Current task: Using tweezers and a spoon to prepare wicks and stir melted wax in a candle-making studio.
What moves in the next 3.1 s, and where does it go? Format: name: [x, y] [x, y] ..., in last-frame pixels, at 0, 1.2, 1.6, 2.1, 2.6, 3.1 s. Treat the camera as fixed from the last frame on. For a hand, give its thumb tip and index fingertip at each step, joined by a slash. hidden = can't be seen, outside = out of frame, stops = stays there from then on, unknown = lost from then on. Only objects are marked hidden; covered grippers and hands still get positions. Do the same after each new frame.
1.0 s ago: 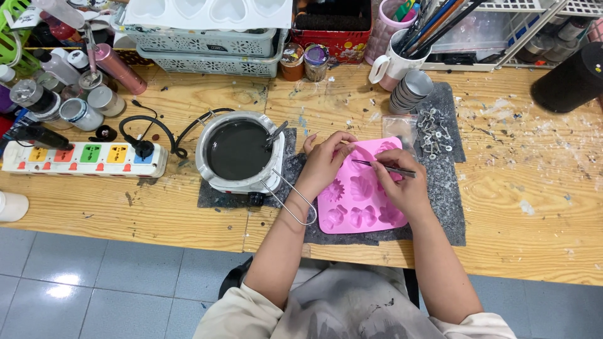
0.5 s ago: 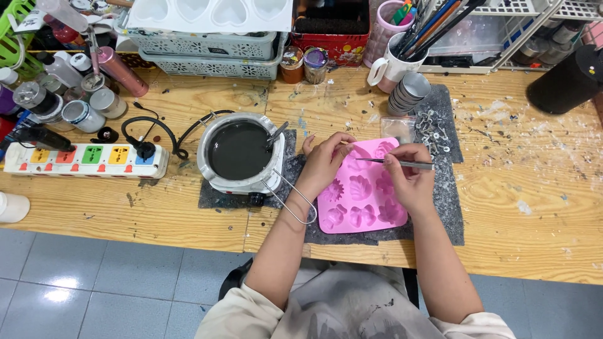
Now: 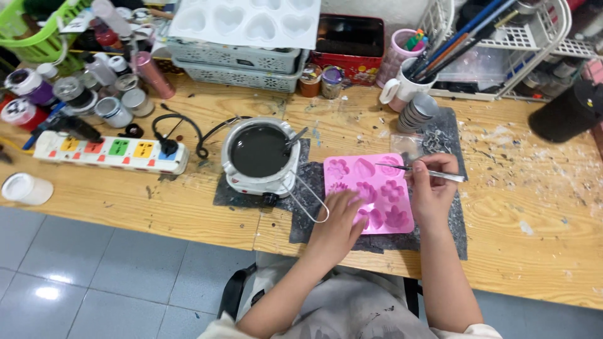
metal tweezers: [421, 171] [307, 150] [309, 149] [309, 148] [312, 145] [376, 145]
pink silicone flower mold: [368, 194] [356, 214] stops
left hand: [363, 222]/[360, 200] [256, 177]/[258, 157] [261, 173]/[261, 157] [264, 164]/[260, 160] [263, 161]/[261, 156] [269, 177]/[262, 163]
right hand: [417, 162]/[425, 160] [295, 143]/[303, 134] [298, 143]/[304, 135] [301, 141]/[307, 135] [304, 139]/[310, 133] [375, 139]/[373, 135]

